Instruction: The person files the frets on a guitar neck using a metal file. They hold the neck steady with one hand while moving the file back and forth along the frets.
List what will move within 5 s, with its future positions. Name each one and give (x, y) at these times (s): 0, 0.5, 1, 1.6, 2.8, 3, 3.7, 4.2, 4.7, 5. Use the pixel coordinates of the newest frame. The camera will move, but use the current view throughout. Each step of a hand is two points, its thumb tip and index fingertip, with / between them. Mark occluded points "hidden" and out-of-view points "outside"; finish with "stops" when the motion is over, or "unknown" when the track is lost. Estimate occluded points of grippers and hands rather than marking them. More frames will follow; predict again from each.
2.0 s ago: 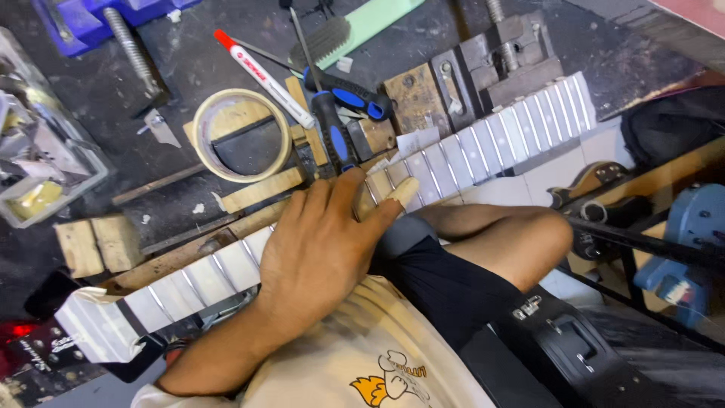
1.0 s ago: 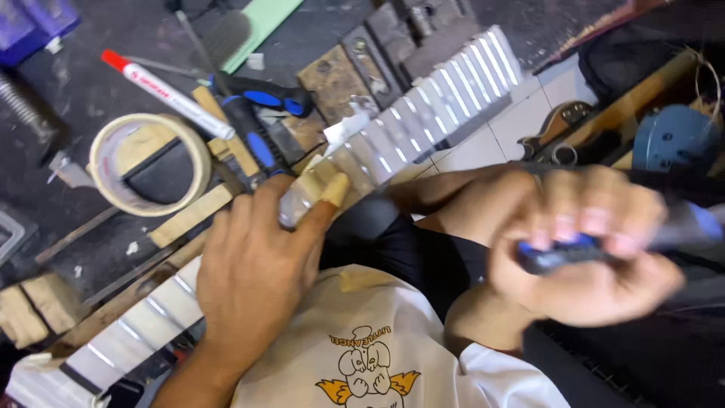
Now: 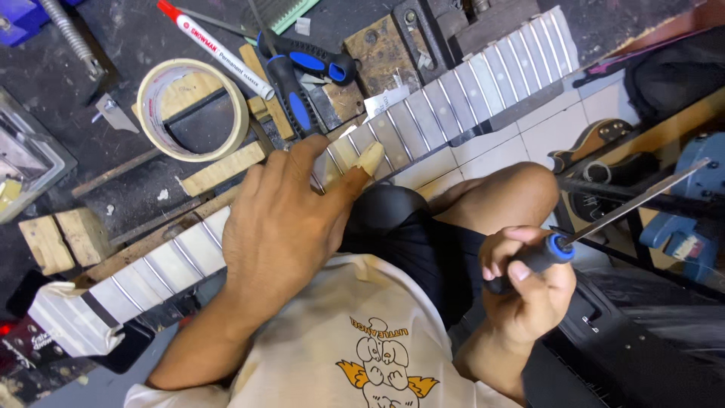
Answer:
metal file with black and blue handle: (560, 246) (569, 232) (496, 234) (489, 228) (447, 235) (443, 243) (406, 254) (401, 262) (398, 261) (387, 227)
left hand: (354, 188)/(357, 172) (354, 183)/(353, 175) (355, 188)/(360, 170) (352, 181)/(364, 171) (355, 207)/(329, 134) (332, 227)/(306, 162) (332, 210)/(296, 166) (337, 211)/(308, 170) (339, 207)/(296, 153) (330, 211)/(291, 157)
right hand: (520, 264)/(513, 235) (531, 254)/(525, 226) (471, 259)/(471, 219) (485, 267)/(499, 207) (450, 288)/(465, 223) (447, 299)/(462, 231) (417, 304)/(423, 247) (411, 300)/(413, 262) (407, 295)/(407, 259) (395, 273)/(402, 222)

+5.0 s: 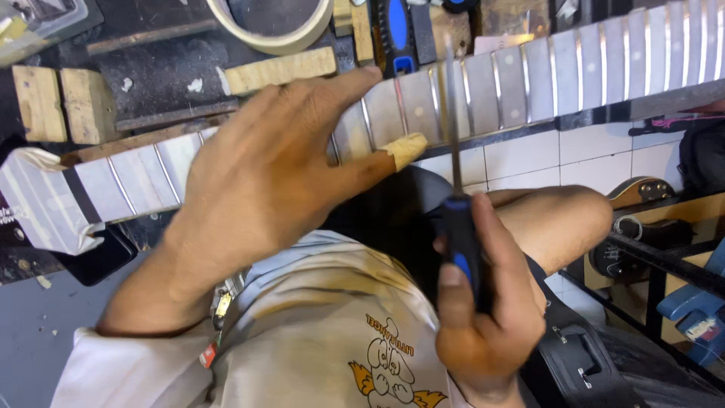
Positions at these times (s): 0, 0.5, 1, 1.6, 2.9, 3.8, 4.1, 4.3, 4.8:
metal file with black and blue handle: (458, 202) (420, 247) (427, 256) (409, 160) (413, 174) (435, 201) (426, 262) (411, 184) (457, 189)
left hand: (396, 159)/(368, 76) (379, 157)/(338, 92) (378, 166)/(341, 98) (353, 159)/(367, 151) (339, 152)/(366, 143) (361, 162)/(358, 130) (359, 161)/(372, 147) (357, 156)/(374, 147) (356, 161)/(353, 128)
right hand: (453, 260)/(479, 201) (423, 299)/(441, 250) (432, 300)/(440, 258) (421, 234)/(424, 174) (427, 250)/(440, 177) (442, 269)/(461, 197) (432, 312)/(449, 252) (421, 255)/(436, 197) (453, 254)/(481, 190)

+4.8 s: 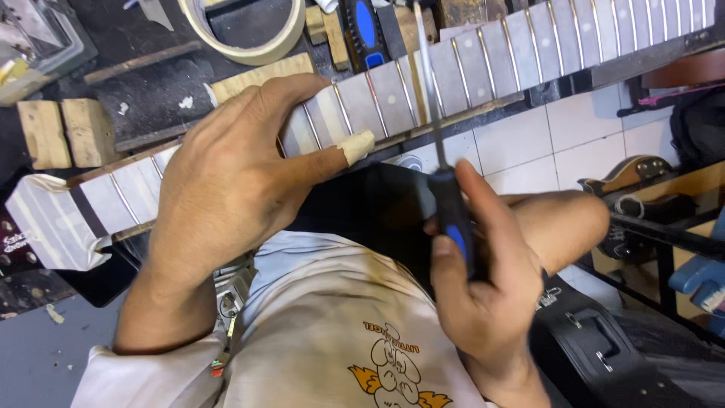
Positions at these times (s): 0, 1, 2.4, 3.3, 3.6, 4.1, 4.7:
metal file with black and blue handle: (443, 175) (415, 219) (385, 156) (387, 133) (413, 231) (401, 179) (413, 221)
left hand: (347, 158)/(341, 127) (299, 165)/(357, 143) (300, 162)/(358, 128) (301, 164)/(345, 135) (304, 169)/(348, 149) (303, 164)/(356, 138) (303, 167)/(358, 145)
right hand: (446, 237)/(465, 173) (411, 271)/(416, 218) (408, 235)/(390, 166) (388, 226)/(389, 143) (419, 278)/(424, 239) (407, 241)/(414, 188) (421, 269)/(427, 229)

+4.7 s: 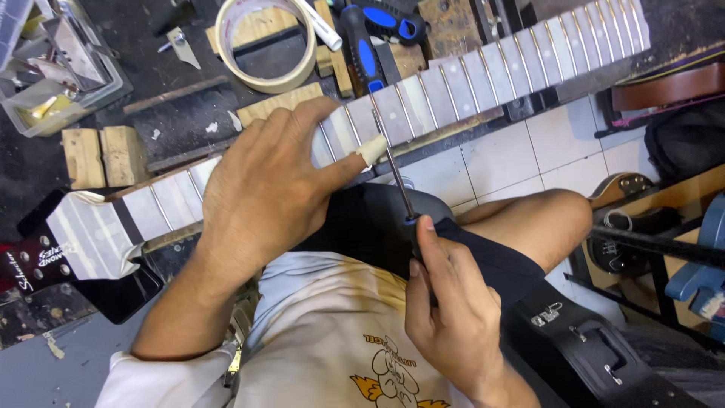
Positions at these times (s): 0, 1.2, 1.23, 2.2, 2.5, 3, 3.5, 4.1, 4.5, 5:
metal file with black and blue handle: (413, 219) (393, 148) (391, 149) (407, 219) (417, 238) (419, 205) (404, 180) (418, 226) (396, 168) (412, 197)
left hand: (314, 177)/(362, 155) (317, 176)/(357, 154) (324, 175)/(355, 157) (319, 168)/(361, 155) (312, 176)/(367, 152) (340, 170)/(355, 155) (326, 169)/(369, 152) (326, 169)/(362, 158) (319, 173)/(366, 153) (327, 164)/(369, 147)
right hand: (423, 264)/(426, 223) (396, 217)/(405, 155) (394, 220)/(403, 159) (419, 258)/(420, 218) (425, 273)/(428, 234) (444, 249)/(443, 197) (423, 230)/(421, 179) (438, 265)/(434, 216) (419, 218)/(416, 164) (428, 237)/(428, 184)

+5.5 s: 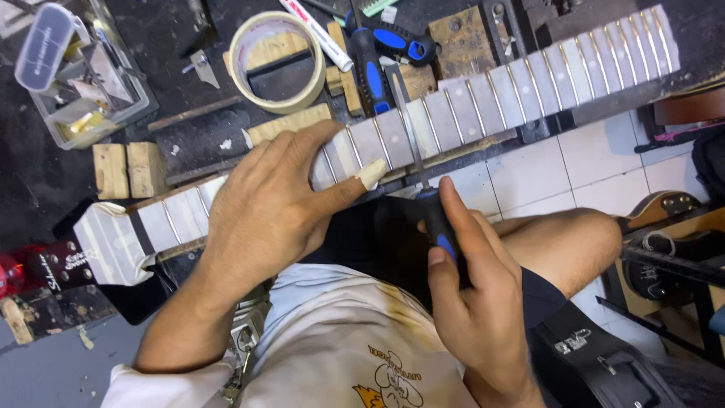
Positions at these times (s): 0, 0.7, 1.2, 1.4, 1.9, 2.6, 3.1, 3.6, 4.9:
metal file with black and blue handle: (426, 193) (415, 247) (406, 216) (403, 202) (414, 235) (398, 183) (411, 234) (413, 236) (400, 199)
left hand: (339, 188)/(357, 175) (322, 188)/(371, 166) (319, 187)/(363, 167) (323, 186)/(369, 156) (325, 180)/(360, 153) (330, 178)/(353, 161) (330, 181)/(365, 173) (337, 177)/(363, 171) (336, 179)/(368, 157)
right hand: (441, 246)/(445, 180) (425, 289)/(428, 241) (422, 267)/(425, 208) (422, 258)/(423, 196) (430, 284)/(431, 226) (418, 247)/(420, 183) (428, 284)/(430, 233) (428, 279)/(424, 234) (415, 255)/(418, 195)

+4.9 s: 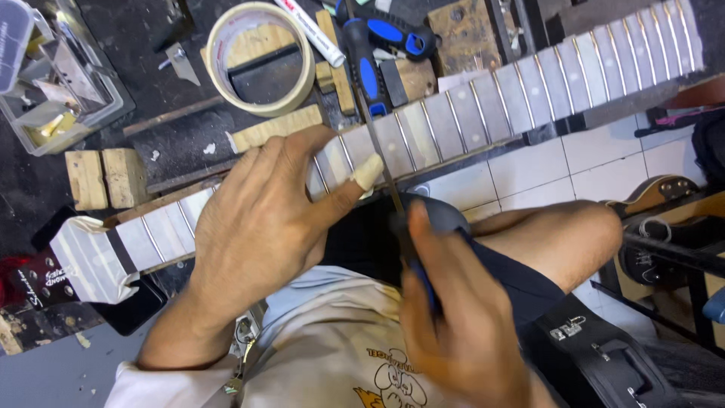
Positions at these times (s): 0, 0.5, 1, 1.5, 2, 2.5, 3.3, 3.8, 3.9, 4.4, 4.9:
metal file with black and blue handle: (401, 218) (395, 194) (393, 198) (403, 216) (415, 243) (415, 219) (419, 262) (412, 218) (407, 227) (403, 213) (420, 271)
left hand: (332, 194)/(366, 170) (325, 188)/(360, 169) (328, 189)/(358, 173) (328, 189)/(361, 180) (335, 192)/(362, 178) (343, 194)/(350, 190) (333, 191)/(358, 179) (345, 197)/(355, 184) (348, 196)/(353, 182) (352, 199)/(360, 185) (341, 200)/(370, 178)
right hand: (418, 277)/(421, 215) (414, 253)/(417, 187) (416, 265)/(421, 195) (422, 276)/(427, 208) (428, 300)/(434, 232) (430, 276)/(440, 213) (434, 306)/(429, 258) (429, 274)/(433, 216) (427, 283)/(432, 227) (423, 266)/(429, 209) (430, 311)/(432, 268)

